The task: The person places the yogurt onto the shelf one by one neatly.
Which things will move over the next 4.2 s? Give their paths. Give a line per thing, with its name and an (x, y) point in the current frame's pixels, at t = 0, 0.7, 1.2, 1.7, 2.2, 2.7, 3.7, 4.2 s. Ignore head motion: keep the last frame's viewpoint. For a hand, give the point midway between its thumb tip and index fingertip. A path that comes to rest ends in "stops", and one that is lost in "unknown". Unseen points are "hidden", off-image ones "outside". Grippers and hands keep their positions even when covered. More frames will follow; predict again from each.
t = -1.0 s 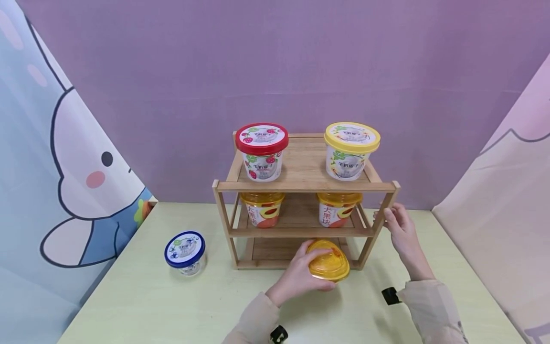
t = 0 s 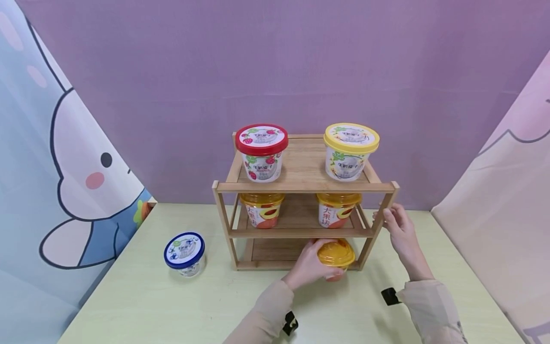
peach cup with orange-yellow triangular lid: (335, 258) (333, 252) (332, 249) stops
left hand: (340, 255) (333, 242) (330, 240) (327, 237) (326, 238) (313, 241) (280, 255) (240, 253)

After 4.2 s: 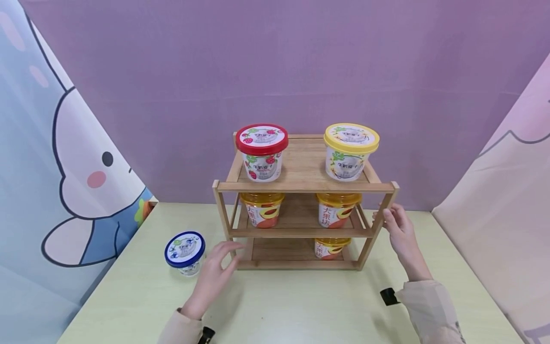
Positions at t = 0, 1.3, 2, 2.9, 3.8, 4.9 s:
left hand: (240, 252) (187, 258) (189, 260) (188, 258) (190, 253) (192, 253)

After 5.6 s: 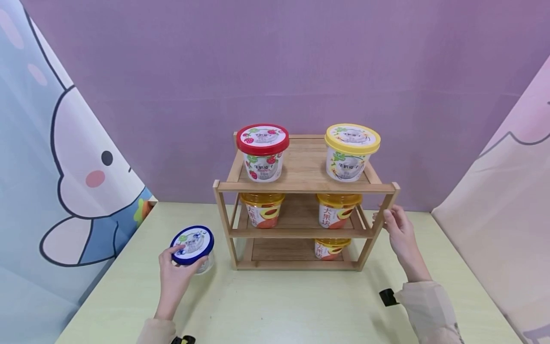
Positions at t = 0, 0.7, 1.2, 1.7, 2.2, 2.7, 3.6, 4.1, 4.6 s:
white yogurt cup with blue lid: (193, 249) (203, 259) (233, 268) (260, 267) (267, 261) (268, 253) (267, 247) (267, 246) hidden
left hand: (192, 252) (201, 264) (231, 276) (259, 276) (267, 264) (268, 252) (262, 238) (263, 236) unknown

